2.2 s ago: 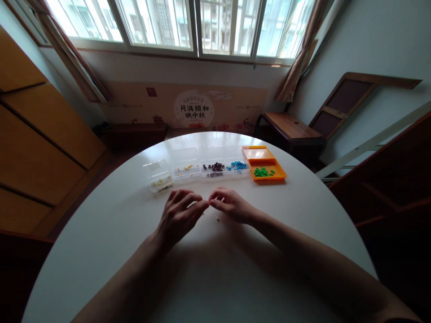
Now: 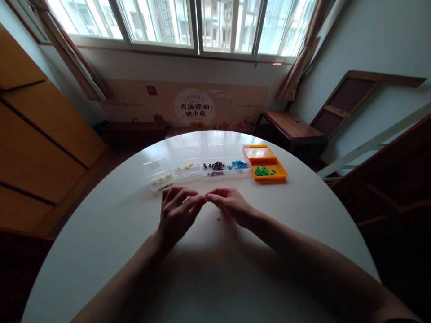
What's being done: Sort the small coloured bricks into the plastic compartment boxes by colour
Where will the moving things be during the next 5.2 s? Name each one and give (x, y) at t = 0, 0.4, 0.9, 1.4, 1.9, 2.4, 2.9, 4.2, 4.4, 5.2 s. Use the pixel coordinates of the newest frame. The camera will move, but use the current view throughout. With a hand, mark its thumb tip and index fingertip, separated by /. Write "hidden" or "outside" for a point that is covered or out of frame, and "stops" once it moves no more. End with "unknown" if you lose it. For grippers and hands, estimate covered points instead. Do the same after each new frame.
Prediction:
small cream brick: (218, 219) (218, 219) (214, 213) (209, 206) (209, 201) hidden hidden hidden hidden hidden
left hand: (203, 199)/(204, 200) (154, 177)/(152, 175) (167, 182)/(169, 177) (204, 205)/(205, 201) (207, 205)/(210, 205) (165, 177)/(163, 176) (151, 174)/(142, 168) (177, 191)/(168, 176) (180, 191)/(168, 165) (200, 182)/(191, 167)
right hand: (206, 197)/(204, 199) (219, 214)/(213, 212) (225, 218)/(219, 221) (210, 206)/(210, 209) (210, 204)/(206, 205) (209, 209)/(203, 207) (212, 209)/(205, 209) (215, 215)/(210, 205) (218, 189)/(218, 159) (215, 186)/(213, 171)

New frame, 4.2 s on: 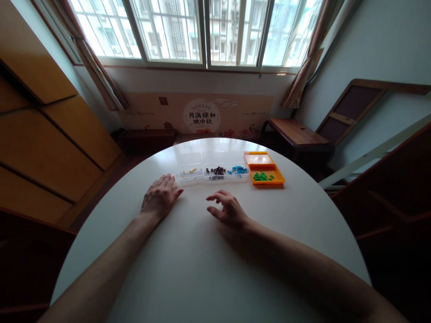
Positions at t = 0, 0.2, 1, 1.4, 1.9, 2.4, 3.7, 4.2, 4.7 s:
small clear box of cream bricks: (162, 182) (163, 182) (165, 183) (165, 183) (165, 183) (165, 183) (169, 179) (186, 162) (279, 171)
small clear box of blue bricks: (238, 170) (238, 170) (238, 170) (238, 170) (238, 170) (239, 170) (235, 170) (268, 174) (285, 180)
orange lidded box of green bricks: (265, 172) (265, 172) (265, 172) (265, 172) (264, 171) (274, 175) stops
left hand: (180, 189)/(174, 177) (182, 190)/(174, 168) (199, 183)/(193, 170) (201, 180)/(194, 169) (234, 172)/(230, 149) (233, 175)/(237, 162) (172, 184)/(167, 173) (191, 165)/(181, 154) (278, 178)/(280, 166)
right hand: (209, 209)/(205, 201) (213, 188)/(214, 164) (211, 187)/(211, 174) (214, 186)/(213, 170) (267, 159)/(273, 152) (303, 156)/(286, 155) (231, 175)/(220, 161) (271, 181)/(263, 161) (283, 182)/(282, 165)

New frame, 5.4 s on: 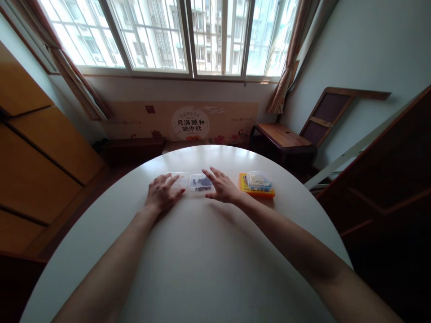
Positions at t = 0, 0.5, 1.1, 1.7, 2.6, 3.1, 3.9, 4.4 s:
clear lidded box for yellow bricks: (178, 181) (177, 185) (212, 172) (269, 163) stops
clear lidded box for dark bricks: (201, 182) (233, 173) (262, 178) (268, 174) stops
bunch of dark brown bricks: (203, 182) (233, 174) (265, 178) (270, 175) stops
left hand: (182, 189)/(178, 177) (181, 190)/(176, 180) (208, 180)/(207, 168) (265, 177)/(263, 159) (181, 200)/(181, 192) (151, 213)/(151, 205) outside/(195, 240) unknown
right hand: (206, 197)/(203, 171) (238, 185)/(236, 168) (266, 186)/(271, 166) (270, 186)/(286, 164) (252, 193)/(239, 190) (249, 195)/(243, 189) (259, 301)/(232, 222) (244, 306)/(219, 244)

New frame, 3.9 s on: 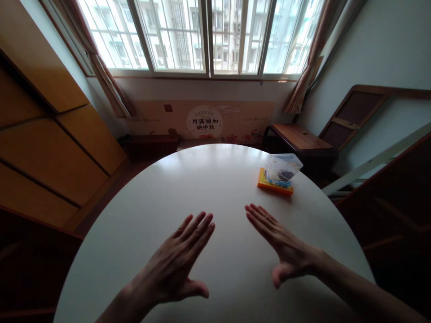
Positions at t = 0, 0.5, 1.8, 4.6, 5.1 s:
clear lidded box for yellow bricks: (284, 162) (284, 162) (284, 162) (231, 208) (219, 207)
right hand: (272, 288)/(248, 215) (256, 293)/(233, 235) (258, 248)/(253, 247) (241, 223)/(236, 206) (226, 220)/(222, 193)

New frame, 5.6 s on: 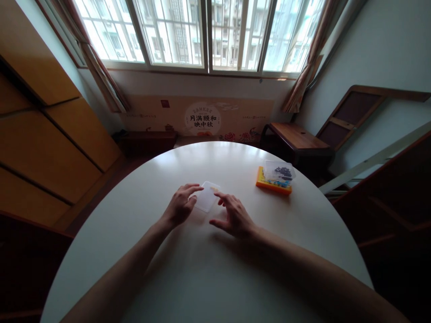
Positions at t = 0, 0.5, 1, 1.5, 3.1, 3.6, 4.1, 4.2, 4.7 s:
clear lidded box for yellow bricks: (205, 196) (213, 200) (215, 197) (210, 198) (205, 200) (199, 195) (168, 185) (154, 185) (154, 189)
bunch of yellow bricks: (215, 190) (217, 193) (220, 196) (222, 199) hidden hidden (200, 197) (200, 197) hidden
left hand: (196, 197)/(203, 189) (209, 211)/(214, 197) (215, 208)/(216, 198) (212, 187)/(209, 186) (215, 213)/(203, 195) (204, 208)/(192, 190) (167, 182)/(161, 172) (143, 176)/(148, 172) (145, 181)/(142, 178)
right hand: (210, 223)/(214, 194) (219, 211)/(219, 185) stops

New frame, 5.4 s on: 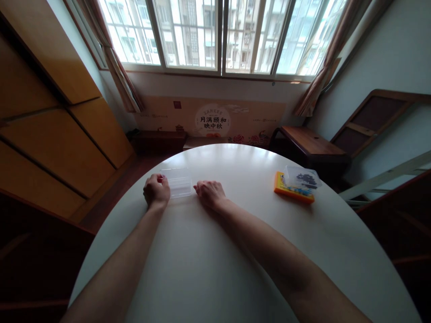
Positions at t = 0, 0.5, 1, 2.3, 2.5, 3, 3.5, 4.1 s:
clear lidded box for yellow bricks: (179, 186) (187, 179) (191, 180) stops
clear lidded box for dark bricks: (302, 178) (302, 178) (302, 178) (303, 177) (260, 199) (246, 212) (248, 214) (235, 213)
bunch of dark brown bricks: (306, 179) (306, 179) (306, 179) (308, 178) (265, 200) (247, 214) (249, 216) (242, 214)
left hand: (165, 178)/(165, 179) (177, 173)/(173, 173) (172, 195)/(172, 189) (218, 224)/(213, 199) (245, 228)/(241, 194) (259, 227)/(258, 209) (260, 215)/(257, 206) (230, 190)/(241, 199)
right hand: (195, 187)/(198, 191) (176, 202)/(177, 201) (179, 206)/(178, 202) (316, 189)/(320, 168) (279, 218)/(277, 192) (260, 229)/(257, 199) (260, 230)/(259, 197) (254, 235)/(258, 195)

